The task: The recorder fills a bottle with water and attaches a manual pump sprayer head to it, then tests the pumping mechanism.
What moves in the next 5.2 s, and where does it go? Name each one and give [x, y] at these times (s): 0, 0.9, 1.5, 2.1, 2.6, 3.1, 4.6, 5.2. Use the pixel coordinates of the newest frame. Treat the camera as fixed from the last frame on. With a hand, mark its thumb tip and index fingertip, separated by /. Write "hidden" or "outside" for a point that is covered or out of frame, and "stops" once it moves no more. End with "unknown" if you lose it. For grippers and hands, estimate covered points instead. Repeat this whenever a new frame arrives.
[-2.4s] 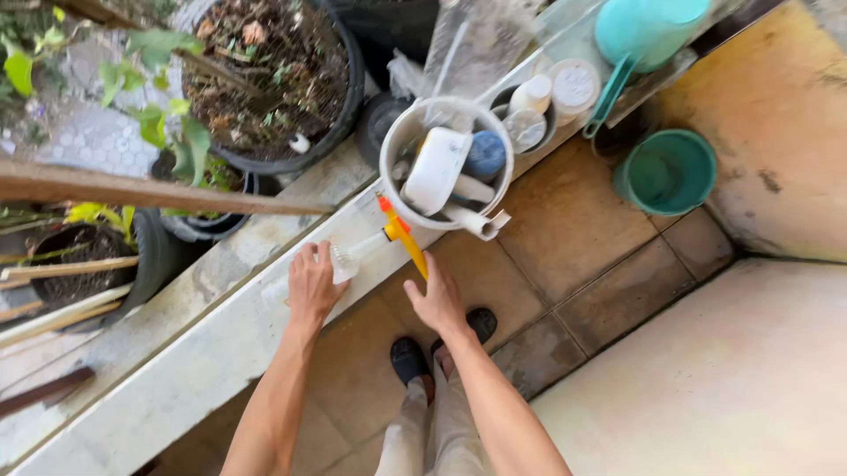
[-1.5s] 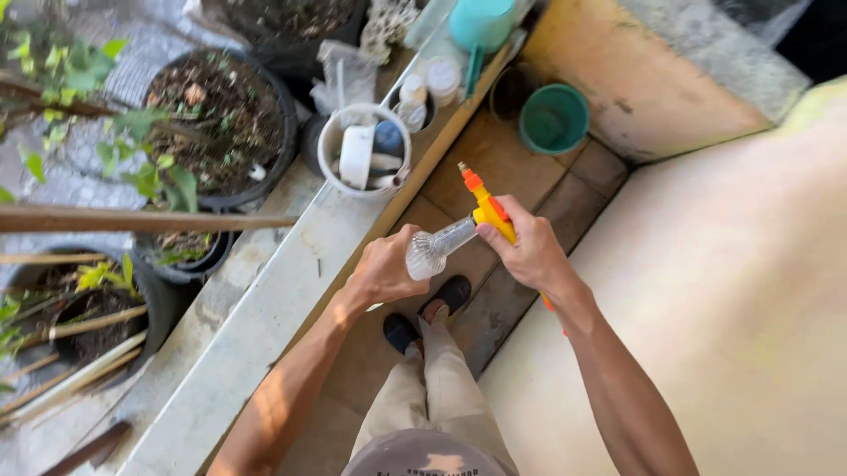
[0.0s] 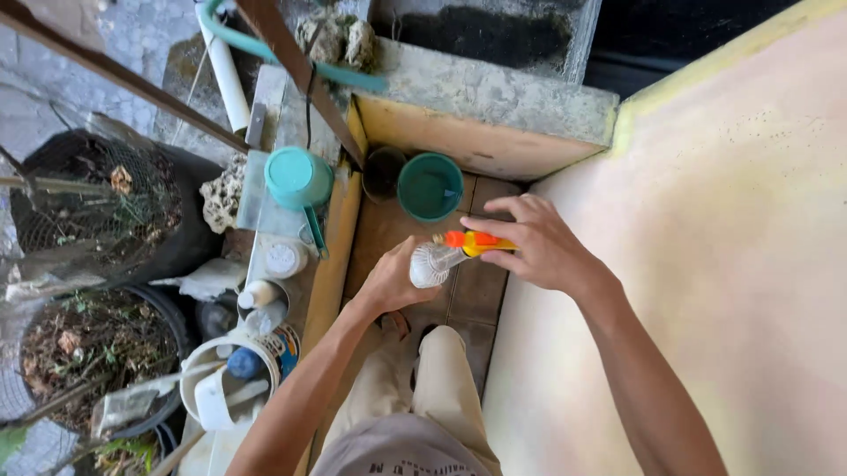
clear bottle with yellow label: [422, 267] [440, 193] [444, 203] [446, 207] [464, 219] [477, 210] [511, 96] [511, 96]
yellow and orange pump sprayer head: [495, 243] [540, 169] [533, 117] [538, 138] [543, 106] [555, 87] [584, 116] [584, 116]
teal plastic water dipper: [298, 182] [298, 182] [298, 182] [298, 182] [298, 182] [298, 182] [298, 182] [345, 232]
left hand: [438, 290]/[433, 238] [483, 162]/[476, 122] [485, 154]/[479, 116] [478, 152]/[468, 118] [481, 138]/[484, 112] [488, 118]/[495, 117] [439, 113]/[427, 97] [328, 209]/[312, 208]
right hand: [483, 260]/[469, 223] [564, 135]/[539, 122] [534, 115]/[544, 121] [535, 106]/[528, 78] [534, 75]/[525, 61] [544, 57]/[536, 40] [453, 117]/[449, 111] [347, 222]/[353, 203]

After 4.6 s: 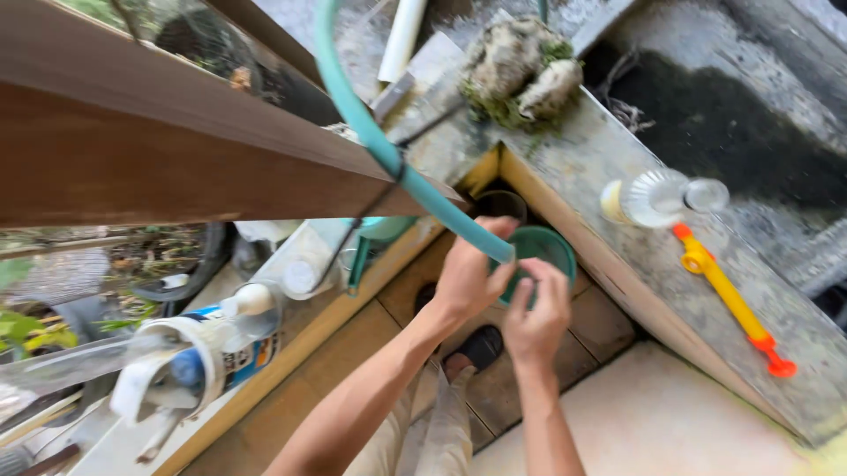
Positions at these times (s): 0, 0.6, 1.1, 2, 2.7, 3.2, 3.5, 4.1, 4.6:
clear bottle with yellow label: [656, 198] [656, 198] [656, 198] [656, 198] [631, 195] [452, 292] [459, 282] [463, 284] [461, 276]
teal plastic water dipper: [380, 231] [344, 278] [351, 297] [521, 357] [593, 364] [584, 296] [564, 264] [552, 261] [570, 279]
left hand: [512, 257]/[509, 227] [339, 256]/[326, 240] [334, 267]/[322, 254] [497, 375]/[488, 303] [722, 261]/[718, 183] [497, 319]/[482, 275] [488, 310]/[466, 270] [490, 304]/[483, 272] [484, 300]/[483, 270]
right hand: [528, 274]/[527, 261] [348, 288]/[369, 263] [341, 313]/[346, 279] [513, 424]/[508, 414] [562, 409]/[563, 399] [568, 346]/[580, 334] [558, 317]/[569, 305] [544, 309]/[553, 298] [555, 333]/[558, 322]

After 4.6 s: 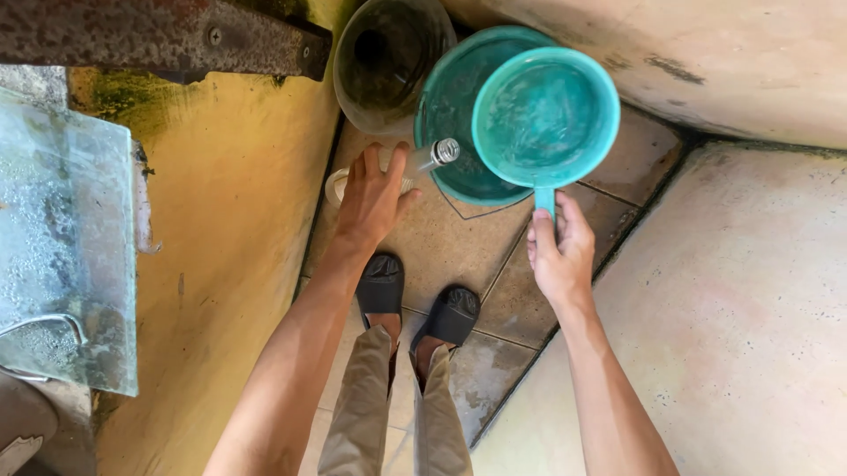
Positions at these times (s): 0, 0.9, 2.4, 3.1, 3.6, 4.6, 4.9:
teal plastic water dipper: [545, 118] [535, 144] [539, 134] [537, 126] [536, 119] [515, 110] [535, 97]
left hand: [419, 196]/[406, 148] [412, 201]/[412, 154] [412, 199]/[408, 152] [411, 199]/[406, 150] [412, 195]/[407, 148] [411, 179]/[400, 131] [411, 180]/[400, 133]
right hand: [535, 212]/[535, 196] [537, 237]/[546, 221] [541, 234]/[553, 217] [540, 230]/[552, 210] [541, 228]/[553, 206] [529, 213]/[539, 185] [541, 201]/[554, 174]

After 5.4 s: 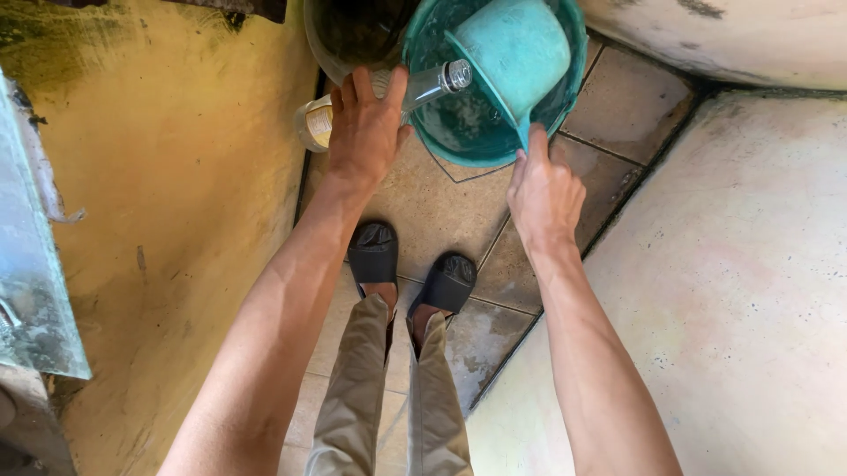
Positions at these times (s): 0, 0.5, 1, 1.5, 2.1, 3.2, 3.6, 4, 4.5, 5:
clear bottle with yellow label: [376, 104] [374, 99] [372, 96] [377, 93] [376, 92] [379, 83] [376, 83] [373, 84] [376, 89] [371, 84]
teal plastic water dipper: [511, 56] [536, 64] [579, 66] [575, 65] [577, 63] [571, 56] [570, 53] [564, 54] [541, 45] [502, 59]
left hand: [404, 131]/[401, 71] [406, 127]/[403, 66] [401, 126]/[404, 68] [405, 123]/[410, 65] [404, 123]/[411, 64] [408, 115]/[413, 53] [403, 114]/[407, 53] [403, 115]/[404, 53] [406, 121]/[404, 58] [403, 115]/[397, 51]
right hand: [522, 150]/[533, 126] [528, 161]/[533, 143] [550, 181]/[560, 164] [547, 183]/[559, 166] [544, 182]/[559, 162] [538, 174]/[556, 155] [535, 172]/[554, 151] [528, 173]/[550, 151] [540, 147]/[554, 124] [506, 150]/[517, 129]

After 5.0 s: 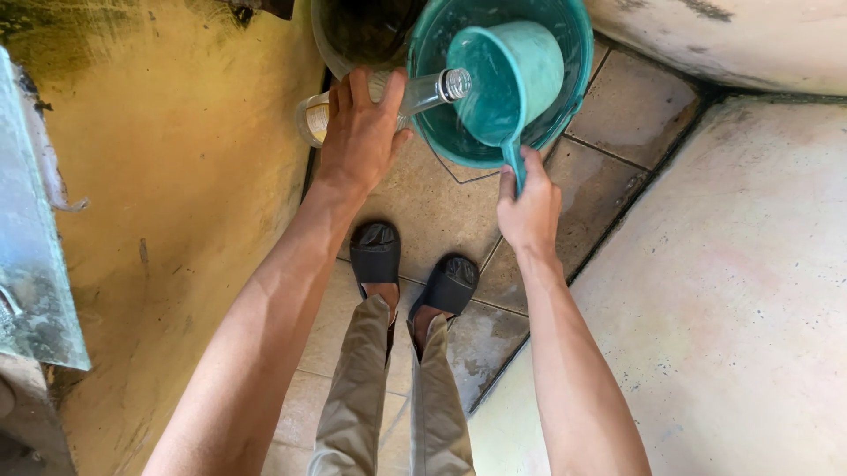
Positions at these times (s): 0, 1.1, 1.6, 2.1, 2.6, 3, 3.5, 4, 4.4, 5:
teal plastic water dipper: [504, 79] [584, 90] [581, 87] [583, 76] [584, 73] [583, 71] [588, 72] [581, 70] [573, 64] [565, 43]
left hand: [407, 134]/[402, 72] [414, 130]/[423, 68] [409, 135]/[418, 77] [407, 136]/[417, 80] [406, 136]/[416, 80] [405, 135]/[415, 77] [410, 135]/[419, 78] [414, 134]/[420, 76] [413, 137]/[415, 79] [406, 139]/[402, 82]
right hand: [509, 167]/[520, 147] [562, 207]/[572, 191] [561, 203]/[572, 189] [558, 192]/[570, 178] [558, 191]/[572, 177] [557, 190]/[574, 174] [557, 193]/[576, 175] [553, 192]/[573, 171] [552, 191]/[570, 171] [546, 165]/[565, 142]

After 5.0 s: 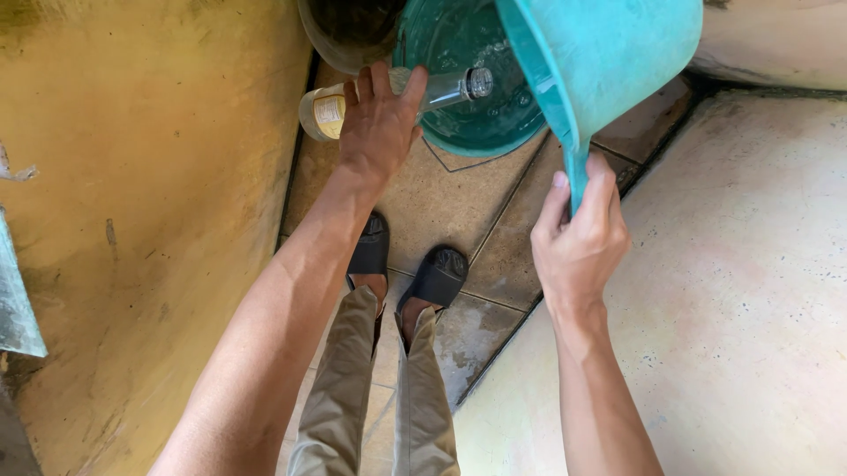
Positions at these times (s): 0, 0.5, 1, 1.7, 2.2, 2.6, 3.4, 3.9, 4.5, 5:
clear bottle with yellow label: [389, 99] [380, 93] stops
teal plastic water dipper: [598, 53] [516, 26] [553, 65] [587, 69] [583, 85] [589, 89] [585, 94] [583, 94] [576, 92] [576, 92]
right hand: [562, 174]/[585, 154] [530, 124]/[536, 111] [546, 170]/[544, 158] [557, 185]/[563, 173] [549, 200]/[558, 187] [551, 202]/[562, 189] [546, 205]/[559, 193] [547, 205]/[561, 192] [539, 202]/[556, 189] [538, 203]/[556, 193]

